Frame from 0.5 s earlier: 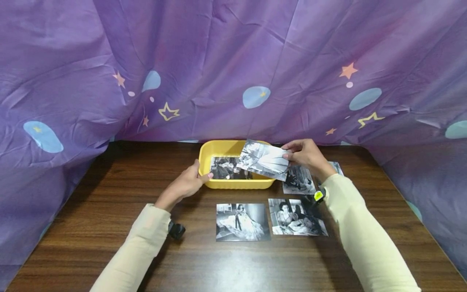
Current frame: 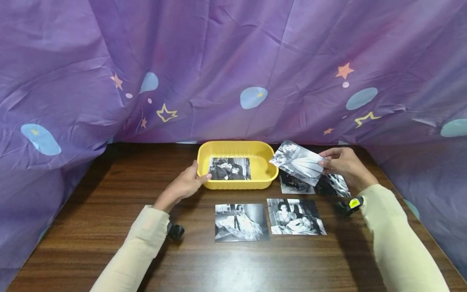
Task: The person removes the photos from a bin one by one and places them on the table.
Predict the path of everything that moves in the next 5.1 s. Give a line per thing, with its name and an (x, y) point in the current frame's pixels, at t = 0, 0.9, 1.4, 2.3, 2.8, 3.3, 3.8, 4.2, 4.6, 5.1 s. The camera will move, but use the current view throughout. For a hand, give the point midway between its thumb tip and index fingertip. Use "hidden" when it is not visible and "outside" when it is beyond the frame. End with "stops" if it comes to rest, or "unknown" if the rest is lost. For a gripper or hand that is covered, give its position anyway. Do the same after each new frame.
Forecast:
black-and-white photo of a long gown: (298, 162) (349, 169) (361, 176) (361, 180) stops
right hand: (322, 159) (370, 176) (381, 187) (386, 190) (380, 184) (339, 150) (288, 138) (261, 151) (249, 168) (247, 169)

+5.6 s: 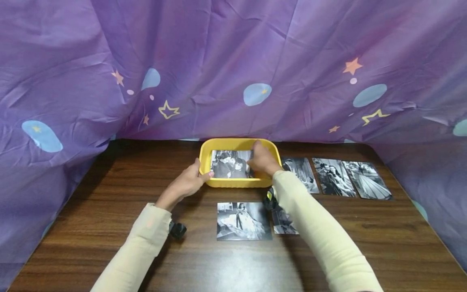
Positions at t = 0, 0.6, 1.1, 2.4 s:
black-and-white photo of a reclining couple: (233, 165) (247, 154) (289, 156) (357, 216)
right hand: (257, 157) (273, 144) (313, 145) (376, 205)

